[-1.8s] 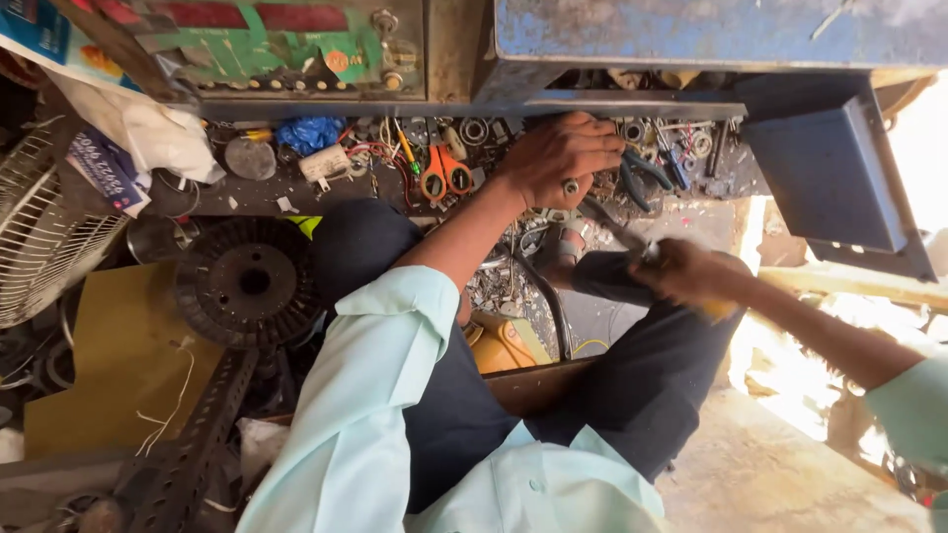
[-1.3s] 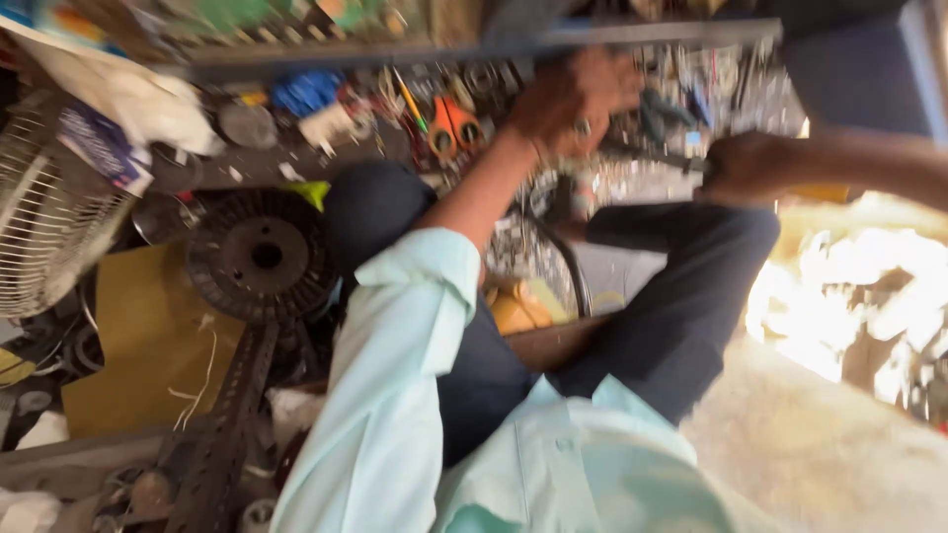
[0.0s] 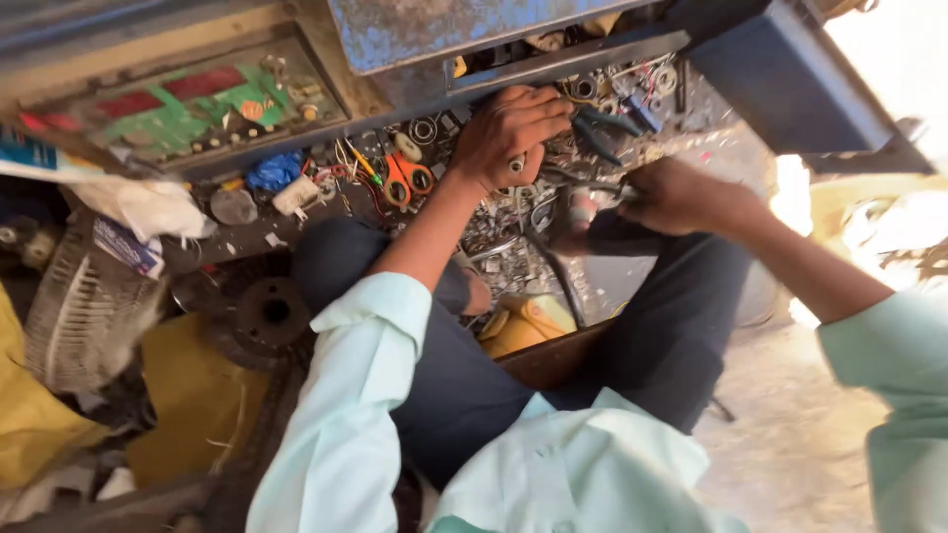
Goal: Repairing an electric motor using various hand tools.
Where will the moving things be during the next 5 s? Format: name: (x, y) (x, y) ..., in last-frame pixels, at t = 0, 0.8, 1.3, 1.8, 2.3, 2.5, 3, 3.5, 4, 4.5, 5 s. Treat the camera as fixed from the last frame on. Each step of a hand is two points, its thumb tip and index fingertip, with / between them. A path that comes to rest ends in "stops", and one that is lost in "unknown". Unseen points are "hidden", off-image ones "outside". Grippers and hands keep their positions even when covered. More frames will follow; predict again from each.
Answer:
yellow-handled tin snips: (630, 194) (618, 226) (637, 200) (591, 234) (605, 227) (612, 223) (638, 206) (655, 176) (637, 160) (634, 214) (629, 152)
left hand: (536, 145)/(563, 120) (529, 156)/(560, 132) (535, 137)/(569, 126) (539, 151)/(557, 128) (556, 160)/(567, 132) (571, 193)/(572, 107) (542, 159)/(568, 112) (549, 156)/(564, 122) (563, 161)/(563, 122) (559, 166)/(559, 131) (557, 142)/(568, 127)
right hand: (622, 213)/(641, 203) (626, 239)/(645, 227) (652, 214)/(699, 200) (622, 262)/(621, 249) (603, 257)/(617, 227) (623, 263)/(595, 244) (639, 239)/(662, 227) (651, 204)/(693, 189) (660, 182)/(687, 179) (642, 220)/(663, 210) (666, 162)/(676, 154)

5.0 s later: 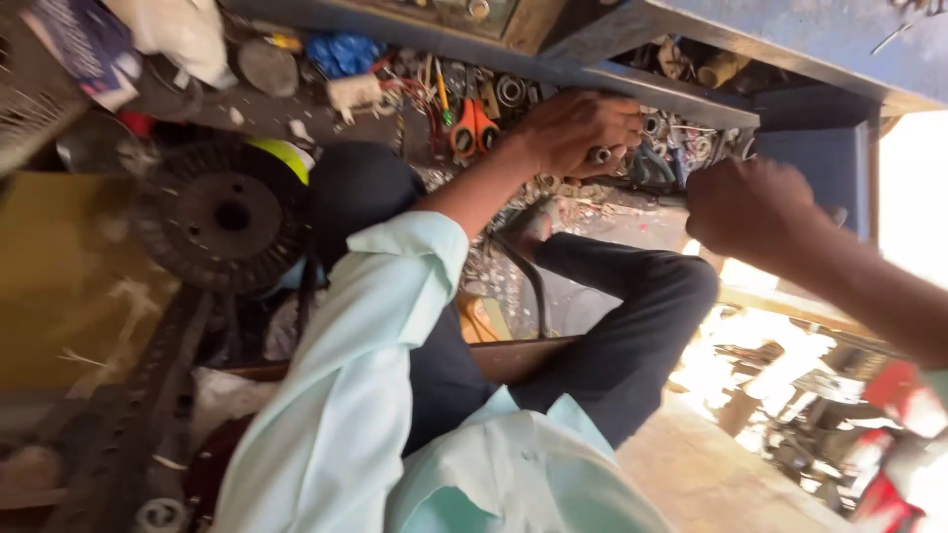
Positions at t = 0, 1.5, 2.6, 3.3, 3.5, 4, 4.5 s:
yellow-handled tin snips: (675, 195) (596, 272) (627, 267) (629, 242) (618, 239) (631, 232) (620, 240)
round motor stator with copper coils and shaft: (592, 151) (573, 147) (594, 163) (585, 173) stops
left hand: (622, 157)/(627, 147) (603, 168)/(615, 146) (577, 167)/(658, 119) (626, 137)/(637, 120) (630, 136)/(637, 119) (629, 137)/(629, 124) (635, 133)/(636, 121)
right hand: (707, 218)/(712, 215) (604, 291)/(601, 304) (614, 288)/(622, 298) (617, 257)/(639, 265) (608, 260)/(621, 250) (622, 243)/(634, 241) (608, 263)/(607, 246)

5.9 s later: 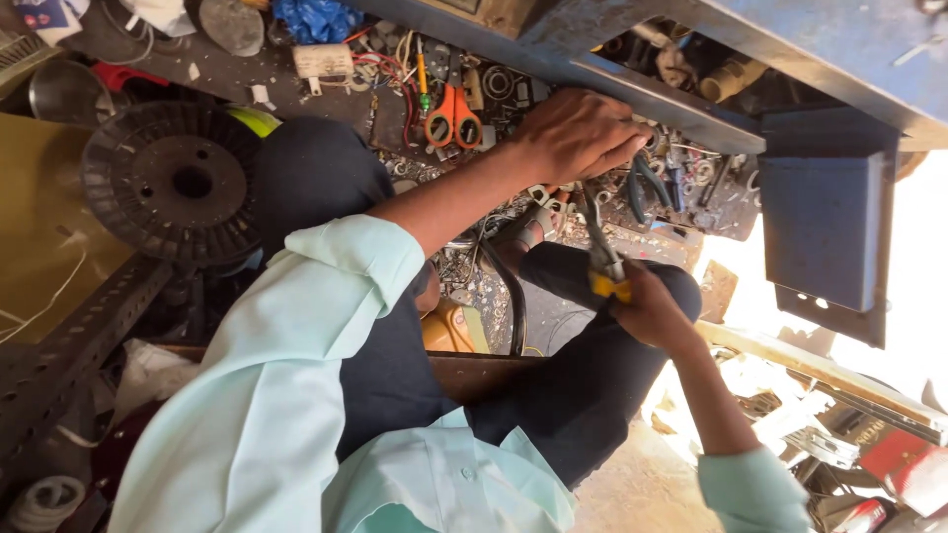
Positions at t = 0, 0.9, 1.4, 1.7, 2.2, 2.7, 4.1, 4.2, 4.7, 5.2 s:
yellow-handled tin snips: (604, 258) (575, 269) (562, 254) (561, 263) (593, 282) (574, 272) (559, 283) (548, 280) (576, 273) (580, 321)
round motor stator with copper coils and shaft: (578, 173) (581, 190) (618, 162) (618, 162) (608, 153) (607, 158) (601, 158) (597, 160) (596, 157) (608, 164)
left hand: (643, 140)/(641, 133) (649, 177)/(654, 156) (611, 141)/(623, 112) (611, 115)/(620, 92) (594, 138)/(617, 103) (587, 137)/(608, 104) (582, 134)/(600, 108) (574, 130)/(589, 109) (576, 135)/(583, 112) (585, 122)/(602, 109)
right hand: (615, 306)/(607, 268) (560, 263)/(568, 272) (548, 265)/(551, 270) (543, 270)/(548, 274) (595, 292)/(599, 318) (558, 284)/(569, 268) (535, 303)/(534, 301) (526, 291)/(533, 294) (569, 291)/(560, 293) (551, 346)/(553, 333)

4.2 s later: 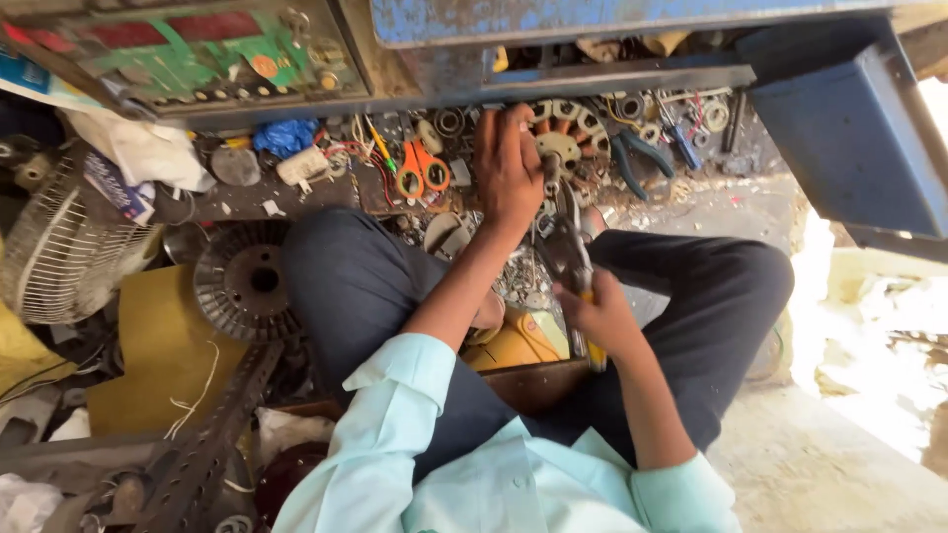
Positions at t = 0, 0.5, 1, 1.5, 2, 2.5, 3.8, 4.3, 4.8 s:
yellow-handled tin snips: (576, 271) (575, 264) (614, 305) (627, 305) (636, 291) (633, 292) (733, 407) (665, 332) (688, 289)
round motor stator with copper coils and shaft: (558, 148) (556, 146) (563, 151) (585, 163) (627, 175) (619, 159) (582, 200) (586, 212) (603, 257)
left hand: (524, 130)/(526, 108) (528, 135)/(521, 113) (523, 123)/(529, 106) (538, 185)/(534, 125) (625, 222)/(629, 166) (612, 125)/(595, 119) (502, 160)/(535, 178) (502, 157)/(535, 179) (526, 167)/(554, 169)
right hand: (555, 289)/(566, 288) (571, 285)/(569, 288) (588, 338)/(591, 324) (596, 330)/(595, 309) (615, 302)/(601, 300) (607, 308)/(603, 300) (660, 341)/(690, 341) (627, 322)/(638, 328) (632, 298)/(654, 302)

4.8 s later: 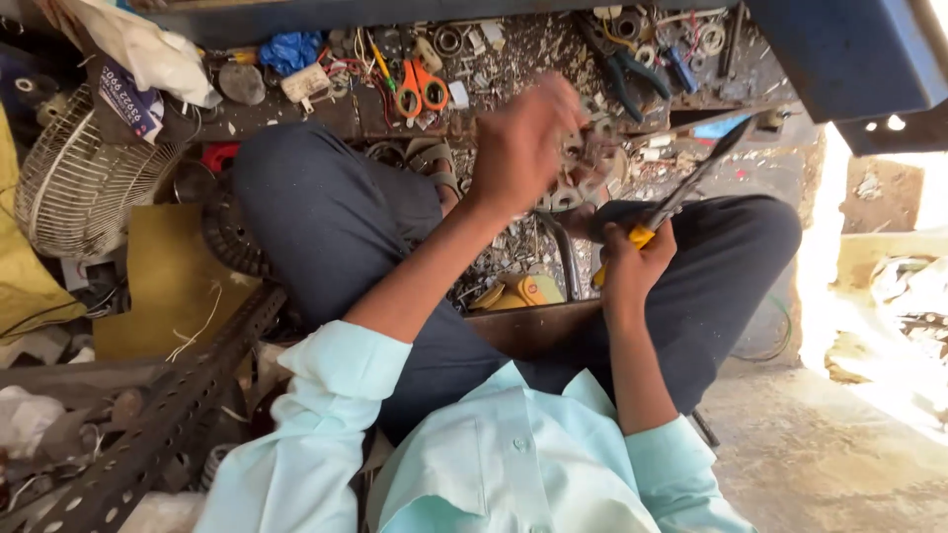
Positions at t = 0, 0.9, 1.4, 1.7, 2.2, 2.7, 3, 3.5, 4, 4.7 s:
yellow-handled tin snips: (664, 210) (667, 200) (664, 198) (664, 197) (614, 213) (603, 252) (582, 223) (582, 209) (589, 206) (581, 199)
round motor stator with copper coils and shaft: (575, 155) (588, 132) (562, 107) (542, 62) (548, 73) (542, 86) (552, 99) (551, 96) (548, 99) (544, 98)
left hand: (498, 50)/(527, 64) (609, 133)/(605, 115) (589, 86)/(588, 75) (565, 41)/(565, 30) (570, 116)/(567, 34) (585, 106)/(596, 23) (591, 125)/(579, 55) (589, 121)/(580, 54) (587, 113)/(581, 54) (583, 108)/(578, 50)
right hand: (611, 225)/(631, 225) (620, 214)/(631, 200) (614, 222)/(631, 211) (613, 224)/(627, 212) (588, 237)/(585, 223) (584, 281)/(588, 279) (581, 252)/(582, 244) (582, 236)/(580, 230) (593, 226)/(589, 225) (583, 216)/(583, 214)

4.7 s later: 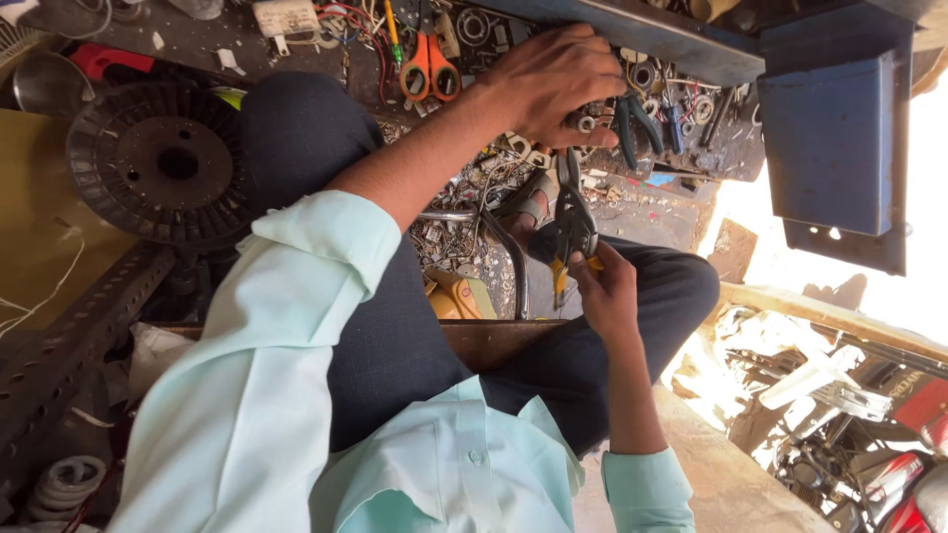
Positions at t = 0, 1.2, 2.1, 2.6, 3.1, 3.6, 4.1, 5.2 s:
yellow-handled tin snips: (573, 234) (563, 220) (569, 233) (593, 235) (655, 216) (596, 235) (597, 231) (588, 224)
round motor stator with copper coils and shaft: (563, 118) (571, 111) (581, 113) (579, 110) (569, 118) (575, 110) (572, 116) (566, 120)
left hand: (615, 151)/(616, 82) (604, 110)/(621, 76) (614, 117)/(632, 70) (597, 113)/(629, 76) (587, 121)/(617, 79) (591, 113)/(632, 78) (586, 121)/(625, 74) (581, 123)/(614, 78)
right hand: (573, 253)/(571, 248) (560, 236)/(568, 260) (546, 279)/(543, 259) (573, 245)/(586, 259) (659, 229)/(670, 245) (571, 254)/(580, 254) (573, 251)/(592, 241) (581, 236)/(585, 257)

